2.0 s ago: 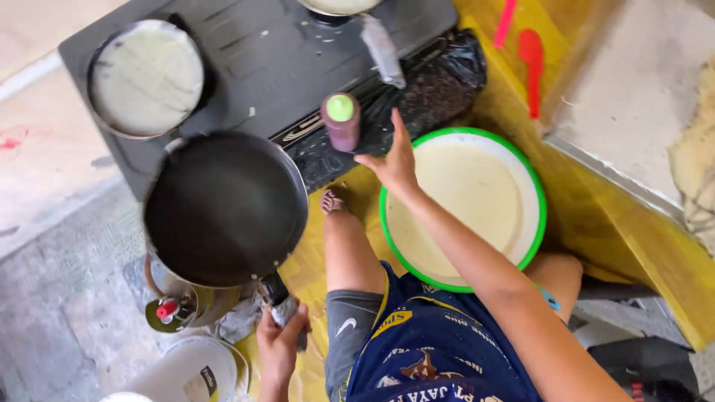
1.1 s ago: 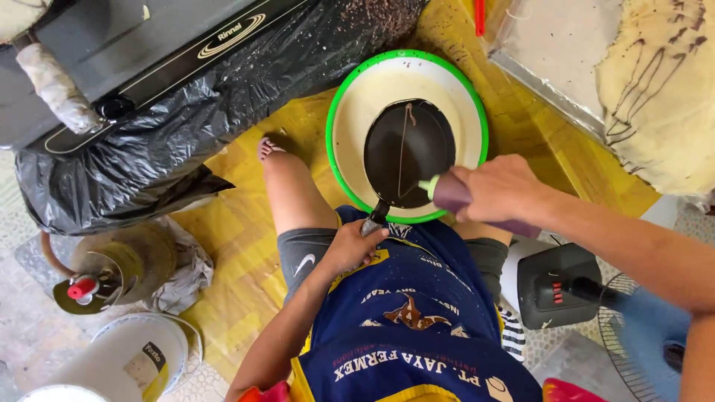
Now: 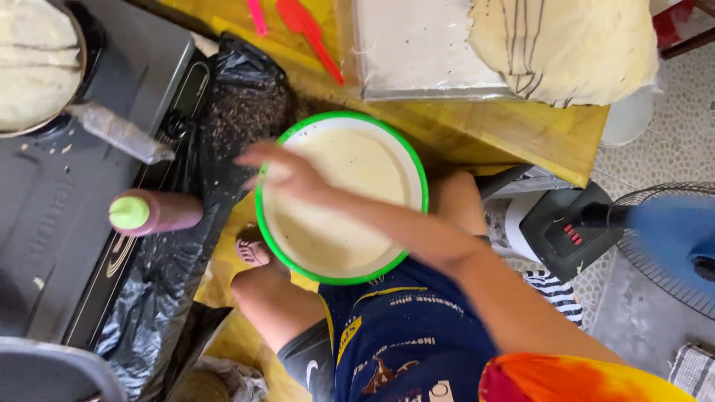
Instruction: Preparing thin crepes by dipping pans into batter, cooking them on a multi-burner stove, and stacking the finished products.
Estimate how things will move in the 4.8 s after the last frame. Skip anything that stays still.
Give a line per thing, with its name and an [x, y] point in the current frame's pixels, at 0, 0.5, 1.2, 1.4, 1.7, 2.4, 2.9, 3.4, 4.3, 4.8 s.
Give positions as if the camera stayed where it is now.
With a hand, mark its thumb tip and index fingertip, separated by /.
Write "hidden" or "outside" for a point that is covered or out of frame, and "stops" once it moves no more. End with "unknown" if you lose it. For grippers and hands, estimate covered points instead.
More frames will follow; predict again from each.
black frying pan with wrapped handle: [50, 377] [292, 12] outside outside outside [383, 17] [381, 26] [368, 43] [313, 222] [323, 205]
ladle with green and blue handle: [438, 226] [438, 226] [438, 226] [438, 226] [438, 226] [438, 226] [438, 226] [438, 226] [425, 180] [409, 205]
thin crepe with chocolate stripes: [531, 39] [536, 30] [539, 25] [532, 31] [539, 23] [534, 20] [531, 28] [532, 30] [526, 40] [526, 40]
left hand: [228, 370]/[216, 373] [383, 199]/[360, 185] [483, 86]/[468, 83] [464, 127]/[442, 124] [456, 140]/[431, 139] [453, 150]/[428, 150] [451, 154]/[427, 155] [440, 171]/[415, 171] [322, 303]/[306, 324] [321, 277]/[321, 290]
right hand: [258, 184]/[244, 159] outside [577, 12]/[580, 14] [517, 84]/[521, 77] [531, 68]/[532, 66] [534, 64]/[532, 63] [525, 79]/[525, 77] [518, 89]/[520, 86] [473, 186]/[469, 183] [470, 221]/[462, 198]

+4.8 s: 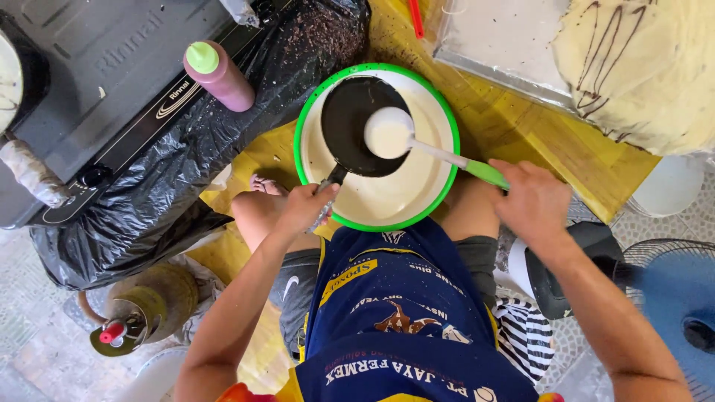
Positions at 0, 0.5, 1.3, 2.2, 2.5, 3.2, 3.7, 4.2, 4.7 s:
black frying pan with wrapped handle: [364, 125] [335, 108] [397, 134] [376, 122] [372, 137] [365, 120] outside outside outside
black frying pan with wrapped handle: outside outside outside outside outside outside outside outside [653, 55]
ladle with green and blue handle: [441, 154] [433, 110] [444, 134] [447, 176] [440, 190] [448, 202] stops
left hand: [337, 188]/[330, 203] [316, 178]/[321, 198] [373, 189]/[363, 206] [329, 191]/[305, 197] [306, 185]/[305, 187] [322, 192]/[306, 194] [296, 89]/[307, 106] outside [296, 32]/[340, 53]
right hand: [492, 186]/[493, 163] [486, 152]/[479, 129] [488, 178]/[496, 154] [483, 198]/[485, 202] [462, 205]/[454, 201] [415, 115]/[417, 111] outside [514, 98]/[486, 88] [612, 171]/[668, 139]

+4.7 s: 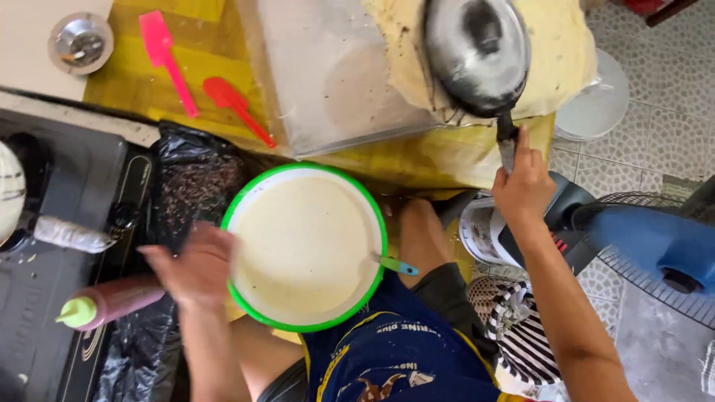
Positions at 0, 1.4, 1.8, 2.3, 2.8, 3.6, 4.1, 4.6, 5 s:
black frying pan with wrapped handle: [477, 47] outside [189, 374] [307, 276] [262, 287] [198, 337] [259, 272] [255, 264] [227, 269]
squeeze bottle of chocolate sauce with green cap: [115, 299] [125, 291] [188, 293] [369, 288] [328, 259] [115, 302] stops
ladle with green and blue handle: [388, 262] [388, 262] [388, 262] [388, 262] [388, 262] [371, 242] [361, 228] [351, 249] [303, 257]
left hand: [143, 243]/[198, 226] outside outside [325, 345]/[334, 359] [288, 368]/[304, 378] outside [279, 349]/[270, 367] [271, 330]/[274, 348] [249, 330]/[264, 345]
right hand: [505, 169]/[527, 126] [146, 337]/[132, 270] [175, 323]/[159, 277] [348, 324]/[350, 274] [285, 287]/[316, 229] [296, 281]/[293, 251] [391, 228]/[390, 227] [405, 250]/[391, 231] [370, 259]/[344, 250]

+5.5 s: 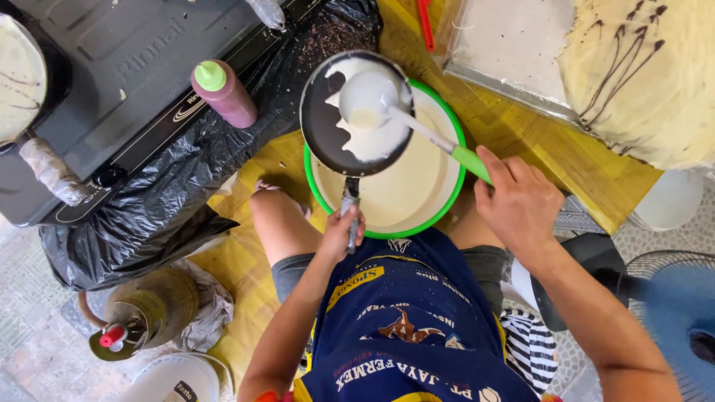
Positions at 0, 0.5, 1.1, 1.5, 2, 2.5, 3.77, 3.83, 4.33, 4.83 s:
black frying pan with wrapped handle: [356, 113] [408, 145] [426, 137] [399, 128] [402, 146] [380, 144] [65, 47] outside outside hidden
black frying pan with wrapped handle: [13, 80] [13, 80] [13, 80] [13, 80] [13, 80] [13, 80] outside outside [426, 56] [672, 93]
ladle with green and blue handle: [436, 137] [448, 153] [474, 149] [489, 147] [452, 199] [436, 212] [449, 217] stops
thin crepe with chocolate stripes: [13, 80] [13, 80] [13, 80] [13, 80] [13, 80] [13, 80] outside outside [425, 55] [531, 96]
left hand: [354, 204]/[361, 219] [376, 189]/[370, 213] [378, 214]/[371, 227] [362, 207]/[350, 220] [329, 210]/[309, 215] [324, 204]/[314, 217] [183, 176]/[200, 197] [128, 167]/[151, 182] [35, 151]/[65, 155] [225, 207]/[255, 214]
right hand: [491, 178]/[481, 154] [485, 193]/[488, 170] [504, 193]/[511, 171] [516, 199]/[525, 179] [475, 213]/[480, 233] [455, 229]/[448, 221] outside [68, 22]/[31, 43] [482, 179]/[449, 165] [610, 195]/[648, 180]

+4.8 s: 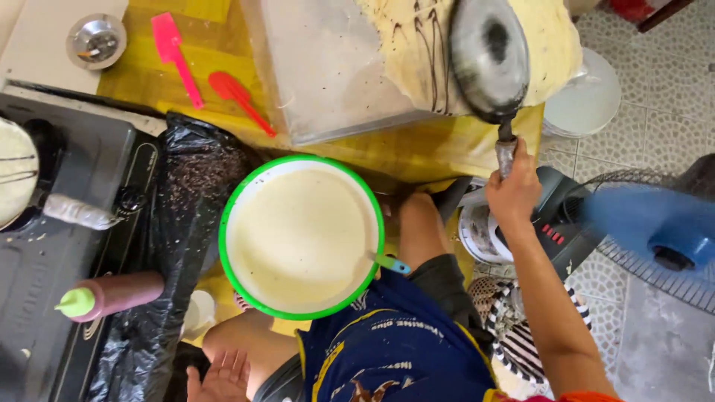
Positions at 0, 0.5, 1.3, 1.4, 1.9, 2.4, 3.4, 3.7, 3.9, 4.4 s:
black frying pan with wrapped handle: [489, 54] [464, 45] outside outside outside outside outside [189, 362] [252, 287] [303, 247]
squeeze bottle of chocolate sauce with green cap: [115, 295] [115, 295] [115, 295] [115, 295] [115, 295] [114, 293] [113, 290] [158, 287] [303, 293] [346, 251]
thin crepe with chocolate stripes: [362, 141] [459, 111] [440, 70] [444, 69] [451, 66] [455, 51] [419, 91] stops
left hand: [188, 369]/[224, 350] [241, 337]/[251, 329] [400, 95]/[373, 92] [422, 72]/[392, 61] [432, 60]/[421, 46] [431, 38]/[416, 19] outside outside [288, 359]/[298, 367] [320, 328]/[324, 324]
right hand: [498, 167]/[518, 138] [485, 146]/[502, 118] [461, 42]/[462, 23] [461, 43]/[466, 23] [463, 59]/[465, 50] [484, 23]/outside [130, 334]/[113, 262] [139, 320]/[136, 267] [285, 327]/[267, 279] [328, 280]/[325, 233]

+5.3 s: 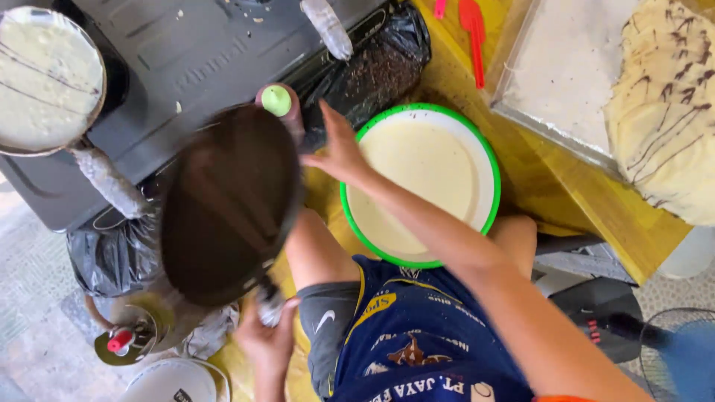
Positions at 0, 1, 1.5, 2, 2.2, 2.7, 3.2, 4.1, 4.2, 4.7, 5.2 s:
black frying pan with wrapped handle: [229, 203] [398, 162] [411, 155] [400, 149] [402, 126] [453, 179] [419, 166] [437, 162] [437, 161] [433, 149] [439, 144]
ladle with green and blue handle: hidden [530, 206] [497, 191] [510, 172] [510, 187] [509, 186] [528, 196] [464, 180] [455, 176] [407, 206] [462, 246]
left hand: [296, 300]/[269, 297] [360, 229]/[334, 232] [382, 212]/[374, 232] [387, 232]/[392, 244] [404, 225]/[400, 230] [424, 236]/[410, 250] [393, 243]/[374, 253] [380, 231]/[356, 227] [380, 231]/[355, 228] [381, 230]/[357, 230] [388, 222]/[362, 227]
right hand: [304, 164]/[330, 109] [575, 234]/[573, 225] [546, 229]/[534, 207] [552, 214]/[542, 189] [560, 234]/[549, 210] [540, 234]/[546, 209] [558, 237]/[569, 218] [472, 199]/[472, 186] [462, 194]/[462, 180] [430, 235]/[417, 216] [489, 270]/[477, 256]

